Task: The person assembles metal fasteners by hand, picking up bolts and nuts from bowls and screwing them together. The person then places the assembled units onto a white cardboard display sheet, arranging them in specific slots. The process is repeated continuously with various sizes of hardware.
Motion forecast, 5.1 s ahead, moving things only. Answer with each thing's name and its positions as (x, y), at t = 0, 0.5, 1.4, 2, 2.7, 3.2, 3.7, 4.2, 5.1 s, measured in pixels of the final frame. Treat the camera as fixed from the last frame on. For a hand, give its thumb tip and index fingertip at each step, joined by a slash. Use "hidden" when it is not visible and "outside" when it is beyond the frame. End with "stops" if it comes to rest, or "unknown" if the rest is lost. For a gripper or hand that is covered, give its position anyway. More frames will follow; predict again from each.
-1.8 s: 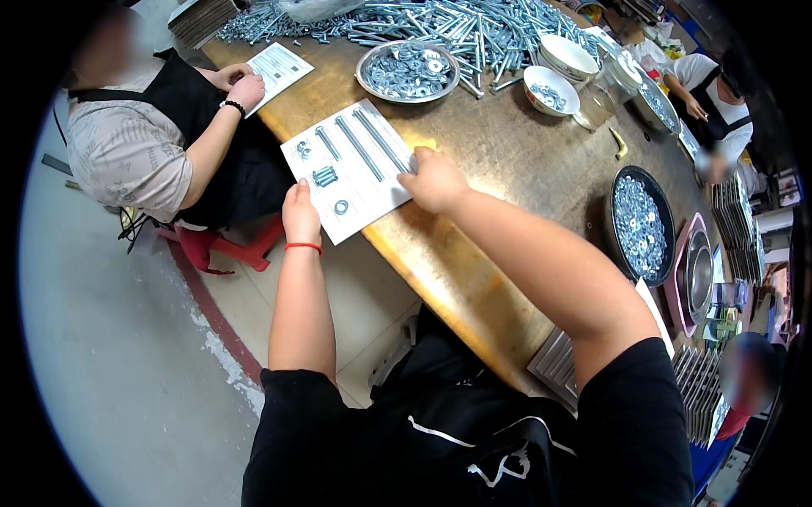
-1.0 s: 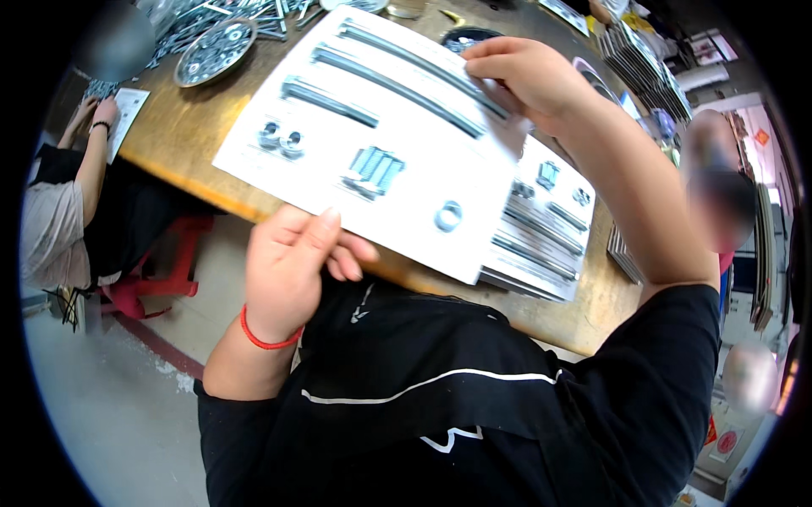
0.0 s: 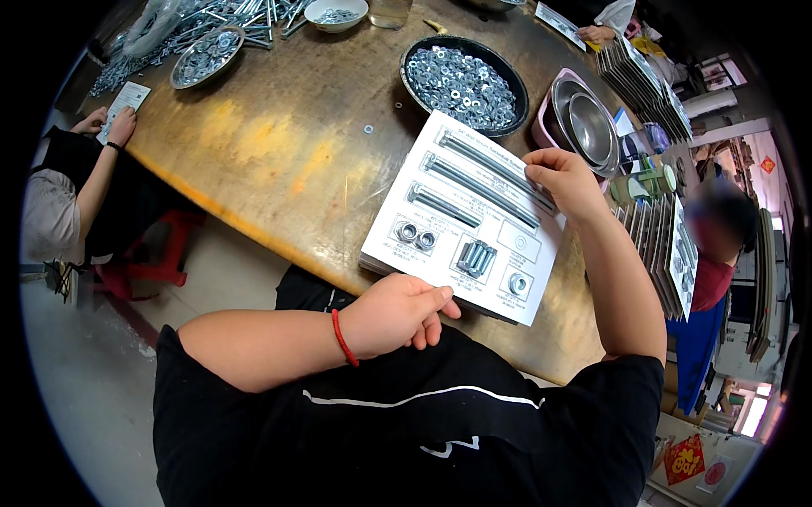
bunch of metal washers: hidden hidden (452, 60) (374, 164) (389, 225) (395, 234) (389, 232) (392, 235) (403, 252)
left hand: (449, 297)/(454, 322) (322, 172)/(321, 190) (305, 102)/(331, 106) (381, 124)/(414, 126) (386, 163)/(436, 155) (391, 176)/(437, 173) (383, 174)/(429, 173) (376, 170)/(438, 174) (375, 165)/(444, 171)
right hand: (526, 172)/(522, 166) (492, 111)/(478, 92) (446, 67)/(447, 62) (389, 175)/(350, 137) (435, 279)/(439, 266) (404, 259)/(413, 232) (426, 252)/(426, 238) (399, 259)/(405, 225) (407, 279)/(405, 246)

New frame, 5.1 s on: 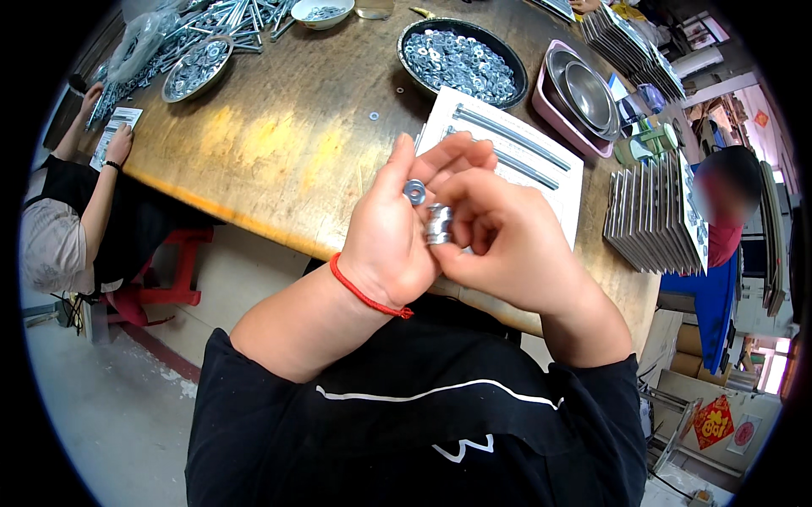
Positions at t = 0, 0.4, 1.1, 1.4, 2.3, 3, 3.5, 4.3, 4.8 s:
bunch of metal washers: (438, 223) (435, 234) (498, 211) (514, 281) (515, 299) (501, 294) (508, 276) (520, 311) (508, 306)
small stack of washers: hidden hidden hidden hidden (537, 303) (532, 200) stops
small stack of washers: hidden hidden hidden hidden hidden hidden hidden (535, 313) (551, 212)
left hand: (397, 140)/(467, 139) (407, 142)/(483, 154) (487, 202)/(522, 218) (523, 284)/(526, 301) (530, 314)/(536, 317) (516, 306)/(527, 310) (522, 287)/(531, 290) (542, 325)/(542, 328) (529, 322)/(538, 319)
right hand: (445, 250)/(440, 215) (449, 260)/(442, 220) (497, 232)/(510, 205) (527, 291)/(541, 285) (527, 309)/(536, 289) (535, 209)/(541, 197) (529, 290)/(537, 278) (533, 318)/(537, 297) (555, 224)/(558, 208)

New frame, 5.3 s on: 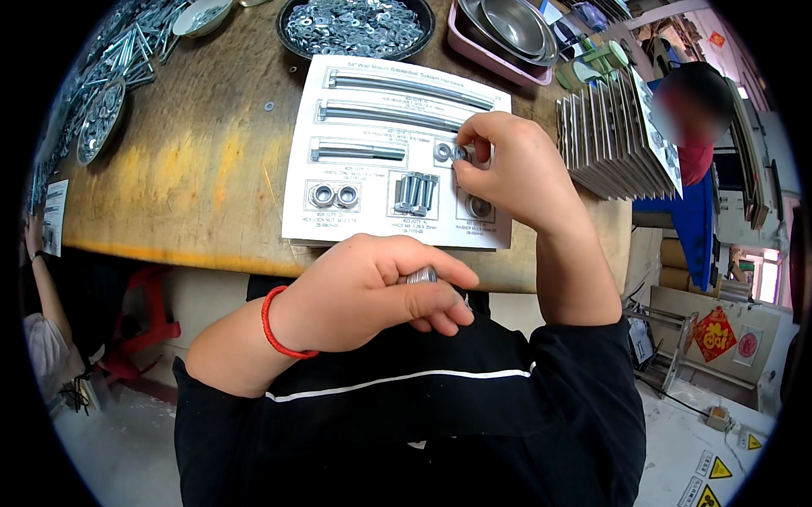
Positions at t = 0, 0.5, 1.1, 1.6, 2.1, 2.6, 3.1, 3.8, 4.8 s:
bunch of metal washers: (421, 276) (448, 281) (479, 287) (478, 290) (462, 279) (449, 265) (464, 274) (495, 258) (486, 160)
small stack of washers: hidden hidden hidden (492, 291) (493, 164) (471, 157) stops
left hand: (447, 290)/(467, 282) (451, 199)/(497, 236) (480, 304)/(489, 282) (481, 307)/(489, 285) (465, 298)/(476, 285) (451, 280)/(468, 272) (463, 295)/(467, 281) (467, 324)/(473, 299) (445, 325)/(468, 291)
right hand: (467, 166)/(472, 146) (466, 237)/(478, 216) (484, 295)/(494, 276) (482, 299)/(487, 276) (495, 177)/(496, 156) (480, 169)/(484, 150) (471, 284)/(468, 259) (490, 262)/(489, 239) (490, 170)/(496, 154)

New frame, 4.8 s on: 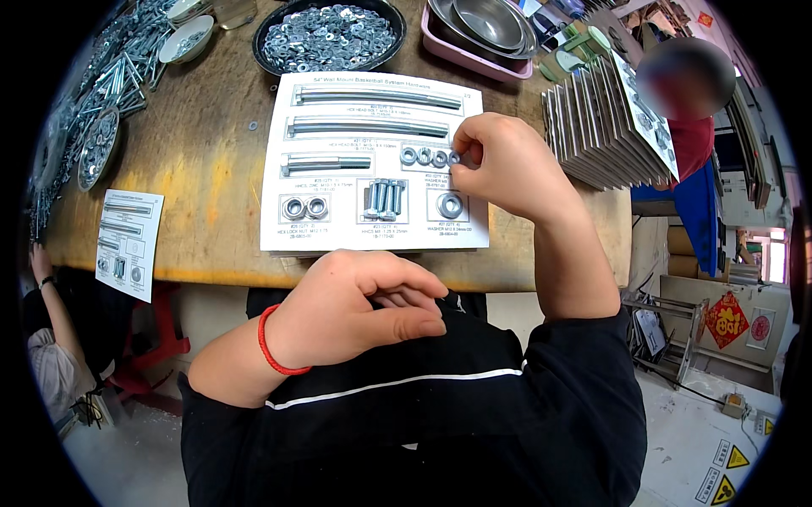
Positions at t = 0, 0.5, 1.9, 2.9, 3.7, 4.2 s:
white hardware display card: (128, 242) (128, 242) (183, 253) (235, 122) (381, 157) (358, 138)
left hand: (419, 327)/(441, 293) (95, 295)/(105, 276) (210, 307)/(207, 291) (146, 199)/(171, 183) (260, 144)/(256, 156) (238, 144)/(240, 161)
right hand: (464, 168)/(470, 151) (489, 106)/(487, 73) (159, 214)/(170, 195) (360, 24)/(356, 27) (476, 186)/(481, 187) (432, 58)/(434, 53)

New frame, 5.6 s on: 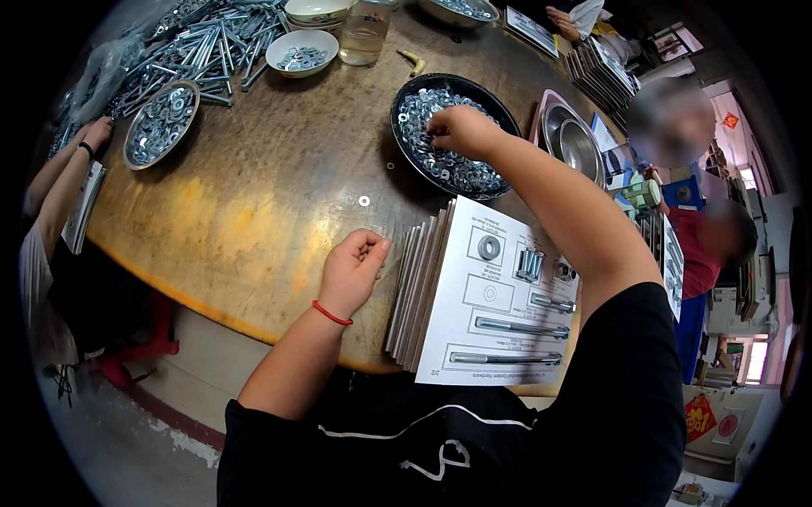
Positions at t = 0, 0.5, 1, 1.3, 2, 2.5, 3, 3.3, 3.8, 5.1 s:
bunch of metal washers: (434, 134) (385, 188) (399, 324) (436, 361) (454, 380) (459, 397) (478, 385) (507, 378) (507, 414) (435, 380)
left hand: (386, 243)/(384, 251) (333, 173)/(383, 174) (389, 243)/(450, 230) (426, 290)/(478, 276) (443, 310)/(489, 301) (425, 313)/(494, 279) (442, 343)/(503, 322) (497, 385)/(516, 387) (514, 424)/(519, 410) (446, 394)/(457, 370)
right hand: (437, 144)/(430, 128) (396, 211)/(386, 178) (420, 337)/(415, 301) (456, 384)/(445, 356) (471, 394)/(461, 376) (476, 411)/(470, 388) (482, 390)/(489, 378) (508, 392)/(525, 384) (513, 418)/(531, 416) (485, 293)/(487, 274)

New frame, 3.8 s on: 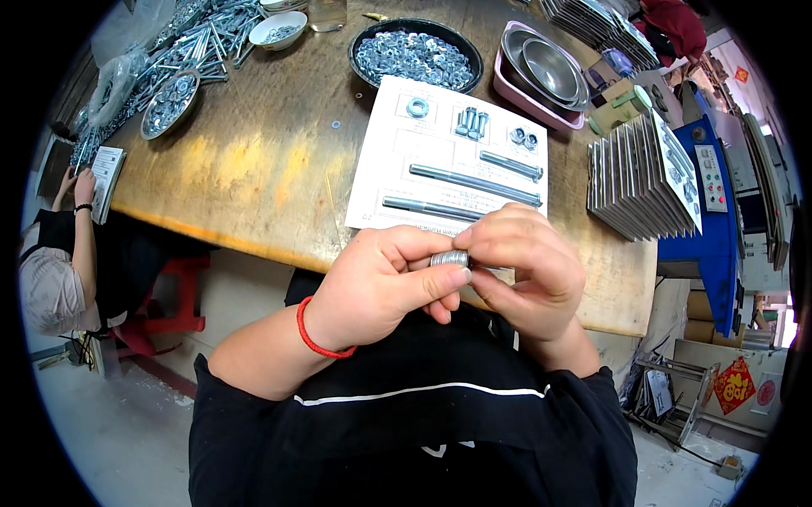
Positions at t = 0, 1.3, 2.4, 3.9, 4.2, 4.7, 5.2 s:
bunch of metal washers: (449, 260) (363, 222) (426, 264) (395, 240) (421, 262) (433, 278) (386, 257)
small stack of washers: hidden hidden (444, 267) (416, 140) stops
small stack of washers: hidden hidden hidden hidden hidden (447, 281) (459, 145)
left hand: (459, 272)/(472, 265) (372, 234)/(387, 213) (442, 290)/(442, 264) (414, 259)/(421, 231) (440, 283)/(447, 257) (450, 308)/(458, 279) (402, 277)/(417, 248)
right hand: (464, 273)/(475, 254) (420, 147)/(423, 134) (443, 278)/(438, 249) (421, 244)/(402, 216) (435, 273)/(430, 245) (440, 299)/(439, 266) (463, 159)/(461, 140)

